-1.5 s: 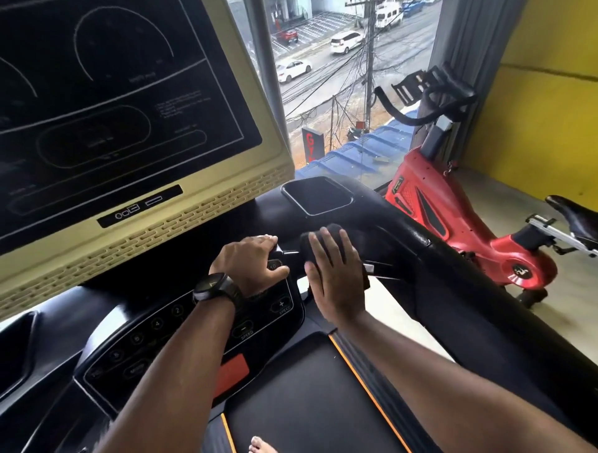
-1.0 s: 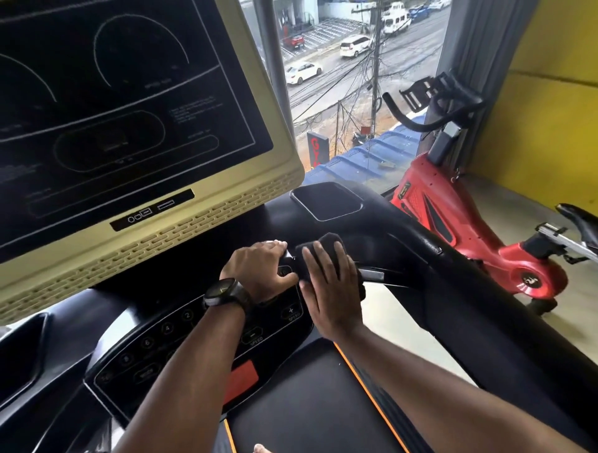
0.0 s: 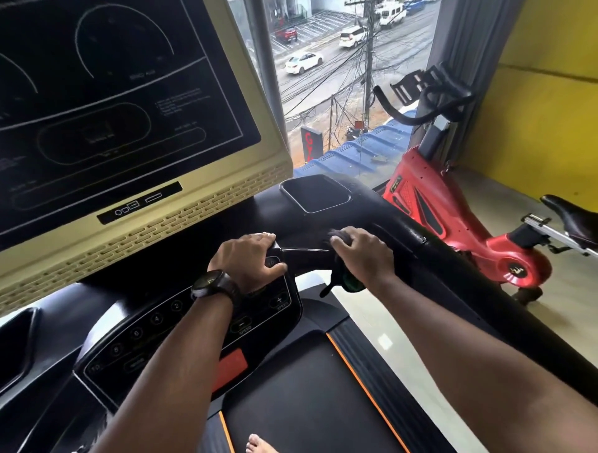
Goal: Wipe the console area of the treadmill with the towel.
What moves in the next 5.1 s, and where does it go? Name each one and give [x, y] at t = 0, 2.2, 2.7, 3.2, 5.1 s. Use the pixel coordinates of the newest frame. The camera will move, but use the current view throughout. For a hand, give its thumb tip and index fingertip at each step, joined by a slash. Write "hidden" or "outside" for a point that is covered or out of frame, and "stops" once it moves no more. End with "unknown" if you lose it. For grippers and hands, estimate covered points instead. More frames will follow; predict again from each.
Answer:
dark towel: [344, 266] [297, 227] [298, 227] [300, 227] hidden
left hand: [286, 261]/[275, 230] [260, 212]/[280, 180] unknown
right hand: [333, 238]/[340, 243] [316, 213]/[344, 238] unknown

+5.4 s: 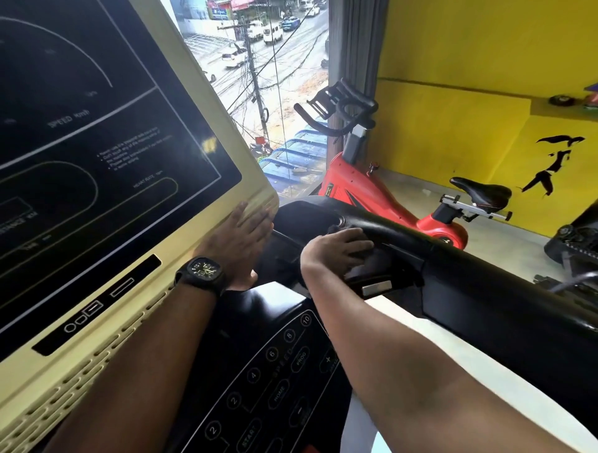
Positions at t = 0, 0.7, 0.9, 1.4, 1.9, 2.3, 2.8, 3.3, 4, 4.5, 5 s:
dark towel: [350, 250] [334, 230] [329, 217] [316, 232] [299, 216] [290, 242] [320, 239] [305, 195] [301, 201] [332, 196] [287, 241]
left hand: [262, 269]/[274, 220] [264, 266]/[267, 221] [291, 266]/[282, 230] [303, 266]/[274, 234] [302, 263]/[266, 233] [304, 270]/[263, 231] [299, 272]/[268, 233] [299, 268]/[269, 231] [299, 268]/[269, 231] [299, 266]/[269, 231] [305, 261]/[265, 231]
right hand: [337, 237]/[362, 232] [302, 243]/[316, 226] [310, 228]/[315, 214] [305, 243]/[307, 228] [296, 219]/[298, 213] [279, 241]/[280, 235] [327, 235]/[309, 243] [294, 218]/[282, 224] [299, 226]/[288, 227] [318, 223]/[310, 223] [288, 242]/[275, 225]

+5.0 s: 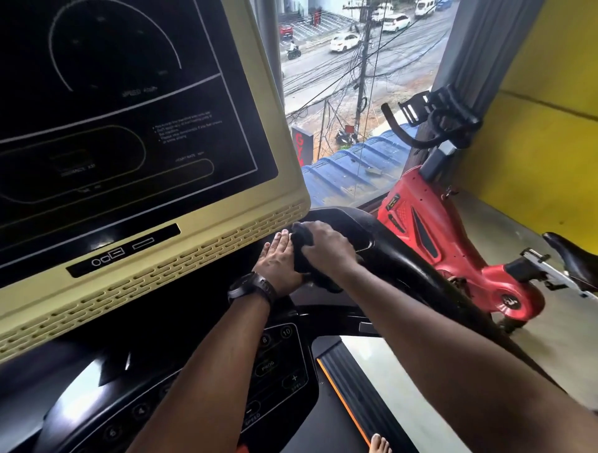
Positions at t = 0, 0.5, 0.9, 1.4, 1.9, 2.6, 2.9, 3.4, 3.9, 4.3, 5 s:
dark towel: [306, 248] [308, 246] [325, 255] [371, 206] [339, 205] [371, 213] [377, 241] [310, 248] [313, 252] [370, 233] [372, 204]
right hand: [306, 248]/[301, 227] [292, 235]/[299, 233] [327, 265]/[327, 253] [346, 234]/[333, 234] [323, 234]/[326, 233] [347, 236]/[340, 233] [341, 243]/[344, 241] [310, 253]/[313, 226] [314, 257]/[314, 246] [357, 247]/[340, 250] [352, 238]/[345, 238]

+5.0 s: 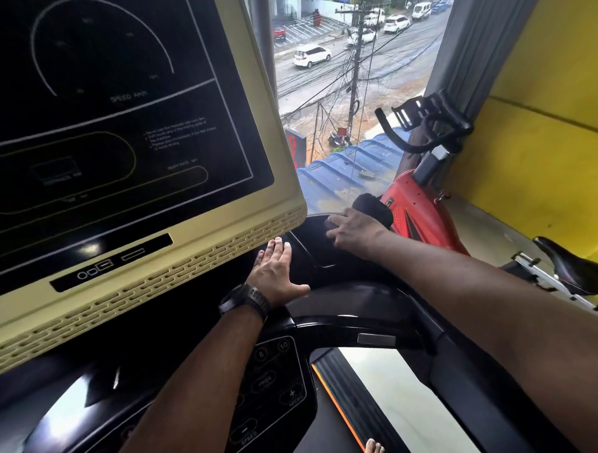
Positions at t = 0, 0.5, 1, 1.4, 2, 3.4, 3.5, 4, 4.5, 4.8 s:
dark towel: [368, 211] [339, 221] [354, 216] [345, 255] [341, 251] [335, 260] [338, 281] [361, 287] [382, 287] [391, 268]
left hand: [309, 284]/[285, 237] [308, 284]/[285, 238] [308, 284]/[285, 238] [312, 282]/[287, 238] [312, 284]/[298, 241] [300, 285]/[295, 243] [295, 285]/[295, 245] [297, 292]/[299, 246] [300, 291]/[299, 247] [309, 289]/[303, 246]
right hand: [349, 245]/[341, 245] [325, 250]/[321, 253] [335, 244]/[333, 244] [346, 261]/[327, 248] [327, 276]/[328, 253] [337, 284]/[316, 260] [351, 294]/[321, 291] [380, 303]/[372, 301] [391, 309]/[391, 312] [394, 294]/[370, 264]

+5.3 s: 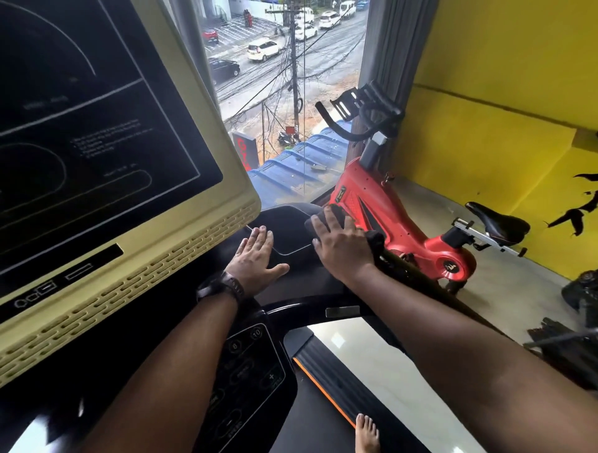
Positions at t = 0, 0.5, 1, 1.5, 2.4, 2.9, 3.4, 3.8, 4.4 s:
dark towel: [336, 227] [321, 218] [306, 202] [317, 202] [345, 223] [331, 235] [323, 221] [307, 214] [328, 211]
right hand: [314, 245]/[315, 220] [297, 232]/[295, 211] [290, 209]/[292, 194] [304, 202]/[313, 195] [326, 238]/[334, 215] [316, 255]/[316, 228] [302, 230]/[301, 211] [289, 226]/[285, 207] [305, 215]/[317, 198]

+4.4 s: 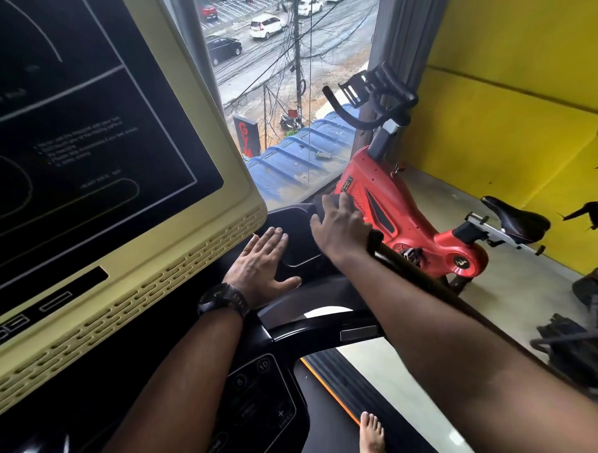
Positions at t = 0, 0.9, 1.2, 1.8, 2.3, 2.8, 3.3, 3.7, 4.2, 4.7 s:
dark towel: [340, 215] [340, 239] [365, 237] [357, 233] [363, 229] [366, 226] [351, 231] [358, 227] [362, 230] [378, 232]
left hand: [300, 277]/[285, 229] [300, 279]/[289, 231] [301, 280]/[299, 234] [305, 282]/[298, 231] [307, 281]/[297, 232] [304, 276]/[300, 234] [321, 279]/[315, 232] [322, 277]/[319, 232] [323, 276]/[324, 237] [321, 276]/[328, 243]
right hand: [315, 219]/[327, 200] [317, 261]/[321, 235] [342, 253]/[355, 228] [333, 254]/[336, 223] [335, 234]/[339, 209] [342, 227]/[352, 207] [328, 256]/[332, 228] [334, 248]/[343, 225] [338, 242]/[343, 216] [351, 230]/[361, 210]

